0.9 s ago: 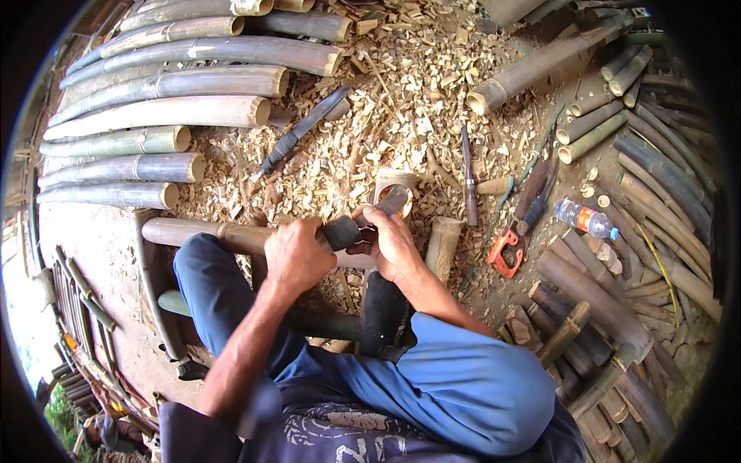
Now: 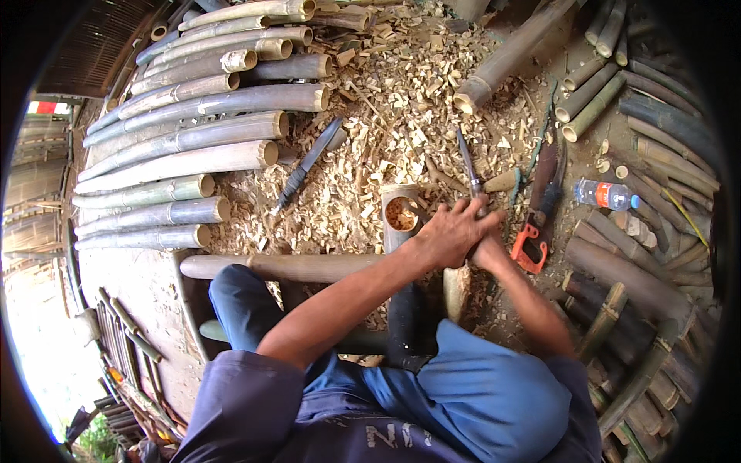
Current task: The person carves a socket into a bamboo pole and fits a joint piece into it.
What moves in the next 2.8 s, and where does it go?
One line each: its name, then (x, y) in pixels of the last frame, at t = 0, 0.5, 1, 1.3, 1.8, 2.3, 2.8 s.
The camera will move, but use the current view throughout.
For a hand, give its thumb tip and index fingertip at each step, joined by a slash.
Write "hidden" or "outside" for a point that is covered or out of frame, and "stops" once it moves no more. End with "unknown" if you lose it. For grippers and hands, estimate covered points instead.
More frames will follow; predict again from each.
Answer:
carving knife with dark-wrapped wooden handle: (423, 189) (451, 162) (463, 249) (437, 268) (466, 242) (450, 216) hidden
left hand: (458, 245)/(503, 212) (446, 191)/(413, 140) (466, 256)/(481, 201) (430, 278)/(470, 247) (468, 252)/(471, 179) (478, 223)/(457, 154) (461, 267)/(478, 203)
right hand: (451, 234)/(454, 222) (418, 180)/(419, 176) (446, 252)/(442, 235) (433, 265)/(433, 242) (442, 251)/(446, 210) (475, 208)/(468, 198) (442, 250)/(442, 244)

